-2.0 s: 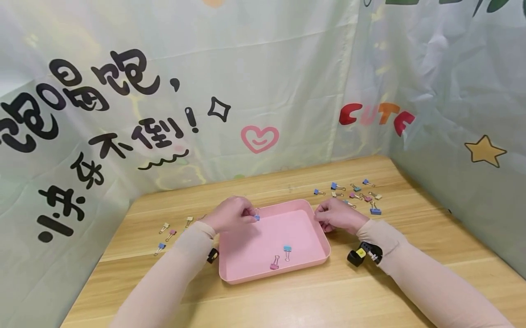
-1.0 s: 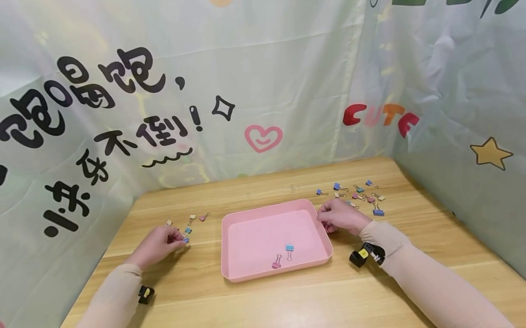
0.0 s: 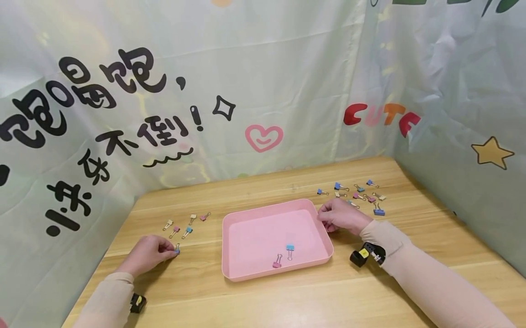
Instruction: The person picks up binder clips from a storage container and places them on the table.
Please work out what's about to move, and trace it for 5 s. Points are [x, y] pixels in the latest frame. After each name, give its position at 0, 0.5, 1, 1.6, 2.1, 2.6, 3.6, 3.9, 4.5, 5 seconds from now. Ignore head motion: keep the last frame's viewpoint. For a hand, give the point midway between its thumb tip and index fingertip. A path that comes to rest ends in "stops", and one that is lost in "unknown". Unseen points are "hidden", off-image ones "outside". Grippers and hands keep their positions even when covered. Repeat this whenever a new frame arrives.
turquoise binder clip: [290, 249] [290, 249] [290, 249] [290, 249] [290, 249] [297, 249] [308, 246] [301, 236] [257, 212] [220, 214]
left hand: [179, 255] [185, 245] [215, 230] [262, 227] [285, 238] [299, 251] [311, 250] [303, 241] [259, 217] [222, 220]

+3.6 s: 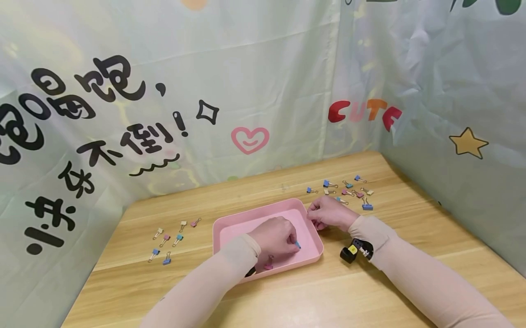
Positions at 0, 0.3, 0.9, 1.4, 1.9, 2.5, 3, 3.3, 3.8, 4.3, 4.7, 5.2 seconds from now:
turquoise binder clip: [298, 245] [290, 236] [245, 215] [208, 219] [194, 236] [187, 242] stops
left hand: [301, 249] [292, 241] [247, 220] [211, 225] [196, 241] [190, 248] [190, 248] [191, 244] [215, 231] [247, 232] [262, 237] [274, 263]

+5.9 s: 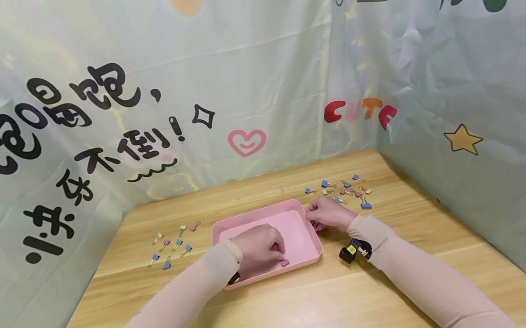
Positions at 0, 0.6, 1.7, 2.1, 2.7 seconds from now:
pink binder clip: [284, 262] [285, 263] [270, 237] [243, 227] [197, 240]
left hand: [288, 260] [292, 265] [275, 243] [248, 233] [201, 246]

